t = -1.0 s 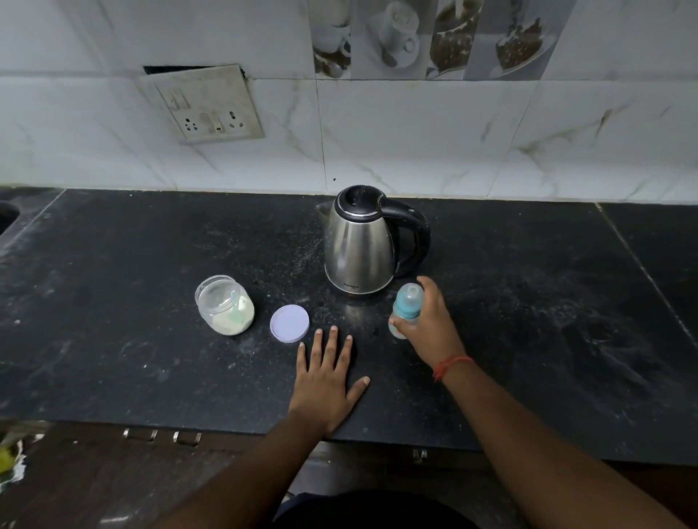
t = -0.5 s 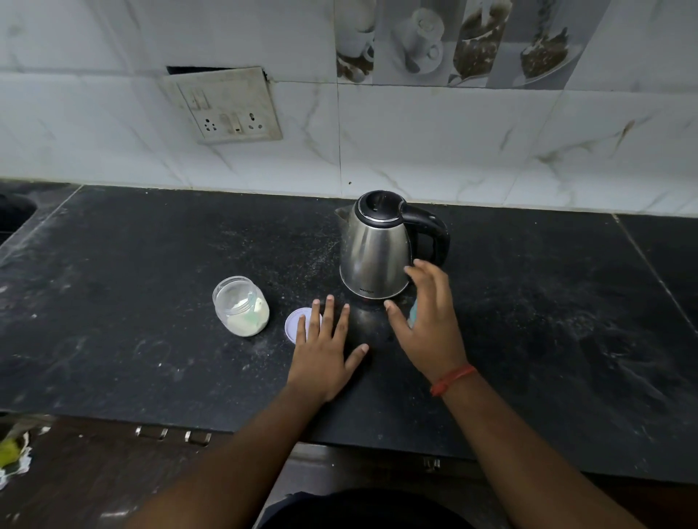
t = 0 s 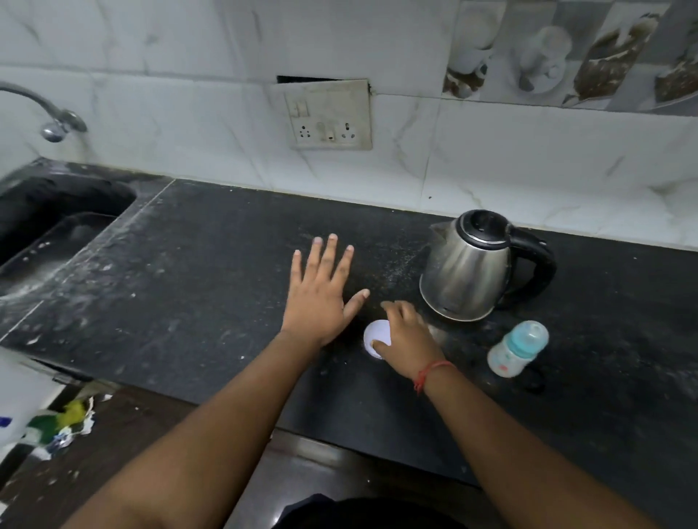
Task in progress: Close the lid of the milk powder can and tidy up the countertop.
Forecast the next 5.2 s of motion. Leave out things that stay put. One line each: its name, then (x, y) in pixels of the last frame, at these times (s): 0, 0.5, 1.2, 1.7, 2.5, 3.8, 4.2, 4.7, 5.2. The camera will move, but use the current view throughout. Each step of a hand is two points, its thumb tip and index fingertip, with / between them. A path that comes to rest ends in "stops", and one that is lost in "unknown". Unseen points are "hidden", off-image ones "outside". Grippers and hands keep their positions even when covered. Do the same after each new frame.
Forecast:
clear jar of milk powder: (327, 311) (324, 308) (393, 309) (440, 322) (431, 335) (402, 325) (408, 332) stops
round lavender jar lid: (378, 338) (375, 323) (433, 288) (454, 309) (449, 311) (406, 311) (410, 315) stops
left hand: (363, 290)/(343, 245) (339, 327)/(311, 282) (409, 335)/(391, 285) (467, 342)/(449, 287) (450, 348)/(444, 291) (422, 346)/(399, 293) (453, 268)/(422, 218) (482, 270)/(439, 220) (478, 269)/(438, 219)
right hand: (372, 344)/(384, 304) (361, 336)/(366, 303) (419, 295)/(447, 294) (449, 332)/(441, 281) (451, 330)/(435, 282) (414, 334)/(418, 296) (535, 256)/(548, 237) (550, 254)/(545, 236) (547, 253)/(551, 233)

